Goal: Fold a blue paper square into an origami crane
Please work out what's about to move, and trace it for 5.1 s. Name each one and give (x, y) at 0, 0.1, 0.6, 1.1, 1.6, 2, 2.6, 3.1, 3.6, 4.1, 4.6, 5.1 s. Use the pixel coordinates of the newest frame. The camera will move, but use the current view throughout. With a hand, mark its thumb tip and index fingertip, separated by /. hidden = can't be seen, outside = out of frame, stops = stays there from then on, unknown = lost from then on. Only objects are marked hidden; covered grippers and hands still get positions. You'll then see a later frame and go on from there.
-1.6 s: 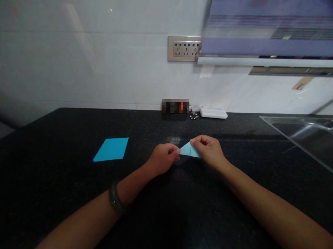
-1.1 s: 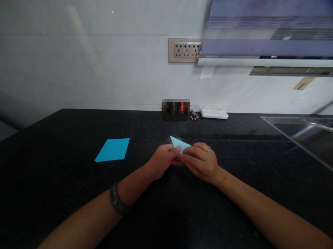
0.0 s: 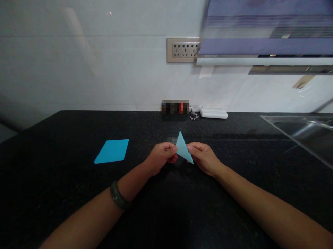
light blue folded origami paper: (183, 148) (183, 149) (183, 149) (183, 149) (189, 154) (189, 153) (186, 151) (182, 145) (185, 144) (186, 146) (187, 149) (185, 150)
left hand: (178, 148)/(178, 153) (178, 148)/(178, 153) (179, 149)/(178, 154) (179, 148)/(178, 153) (182, 151)/(181, 156) (182, 148)/(183, 159) (179, 146)/(181, 156) (177, 144)/(177, 150) (185, 155)/(182, 159) (186, 157)/(185, 159) (187, 158)/(185, 163) (186, 157)/(181, 163)
right hand: (188, 148)/(184, 150) (189, 148)/(184, 150) (189, 149)/(183, 150) (189, 148)/(183, 149) (183, 158)/(182, 156) (187, 155)/(184, 153) (186, 152)/(185, 146) (191, 142)/(186, 141) (185, 151)/(186, 140) (183, 153)/(184, 153) (190, 143)/(189, 146) (189, 144)/(189, 149)

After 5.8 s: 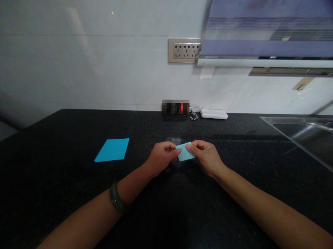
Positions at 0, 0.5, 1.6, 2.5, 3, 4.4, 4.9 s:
light blue folded origami paper: (185, 151) (184, 151) (181, 145) (185, 158) (178, 152) stops
left hand: (182, 150)/(179, 155) (182, 149)/(180, 153) (178, 144)/(178, 148) (185, 154)/(184, 156) (177, 143)/(179, 146) (177, 144)/(180, 147) (178, 145)/(180, 150)
right hand: (188, 146)/(190, 151) (187, 147)/(186, 149) (188, 146)/(189, 153) (187, 148)/(183, 150) (185, 150)/(186, 150) (188, 157)/(182, 150) (187, 160)/(181, 153)

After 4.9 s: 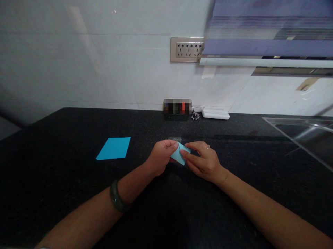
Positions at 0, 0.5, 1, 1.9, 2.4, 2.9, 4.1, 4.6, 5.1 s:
right hand: (188, 160)/(182, 153) (187, 159)/(180, 152) (189, 158)/(183, 153) (187, 161)/(181, 156) (182, 154)/(184, 159) stops

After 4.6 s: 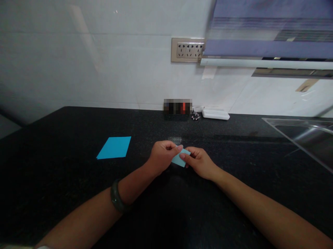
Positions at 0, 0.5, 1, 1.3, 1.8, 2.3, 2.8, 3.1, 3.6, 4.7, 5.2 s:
light blue folded origami paper: (181, 157) (180, 159) (181, 156) (182, 151) (180, 150) (186, 145) stops
left hand: (182, 147)/(179, 153) (183, 148)/(180, 154) (182, 148)/(179, 151) (182, 146)/(181, 151) (175, 139)/(179, 145) (177, 141)/(183, 145) (177, 142)/(178, 139) (179, 144)/(178, 140) stops
right hand: (181, 156)/(183, 161) (182, 156)/(184, 160) (185, 153)/(188, 157) (186, 151)/(189, 153) (184, 153)/(187, 156) (190, 147)/(189, 148) stops

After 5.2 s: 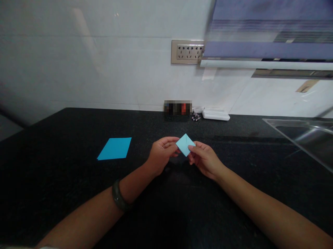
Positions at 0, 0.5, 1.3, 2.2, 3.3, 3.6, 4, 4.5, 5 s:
light blue folded origami paper: (186, 145) (186, 144) (185, 150) (181, 147) (186, 145) (186, 146) (185, 152) (184, 151) (182, 153)
left hand: (179, 145)/(179, 141) (179, 145)/(176, 141) (182, 146)/(181, 151) (179, 146)/(181, 149) (183, 147)/(188, 147) (184, 148)/(187, 151) (183, 151)/(184, 156) (183, 148)/(184, 148) (182, 147)/(182, 152)
right hand: (189, 147)/(189, 150) (190, 147)/(191, 151) (189, 148)/(190, 151) (186, 161)/(185, 145) (193, 148)/(190, 149) (192, 149)/(189, 151) (188, 152)/(188, 143) (184, 153)/(184, 153) (184, 154)/(182, 158)

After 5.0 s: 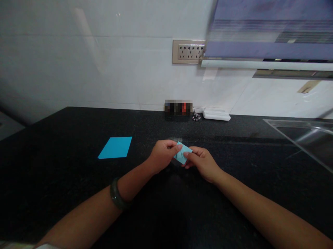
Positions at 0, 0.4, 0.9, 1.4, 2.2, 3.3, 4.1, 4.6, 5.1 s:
left hand: (182, 146)/(183, 151) (182, 147)/(182, 153) (184, 149)/(183, 154) (184, 147)/(182, 154) (184, 150)/(182, 157) (186, 154)/(184, 160) (189, 156)/(189, 163) (185, 150)/(187, 150) (181, 146)/(183, 145)
right hand: (184, 154)/(182, 158) (184, 155)/(182, 160) (181, 158)/(182, 162) (181, 161)/(183, 164) (184, 154)/(185, 158) (189, 147)/(190, 154) (189, 153)/(183, 149) (187, 151)/(187, 152) (187, 150)/(187, 151)

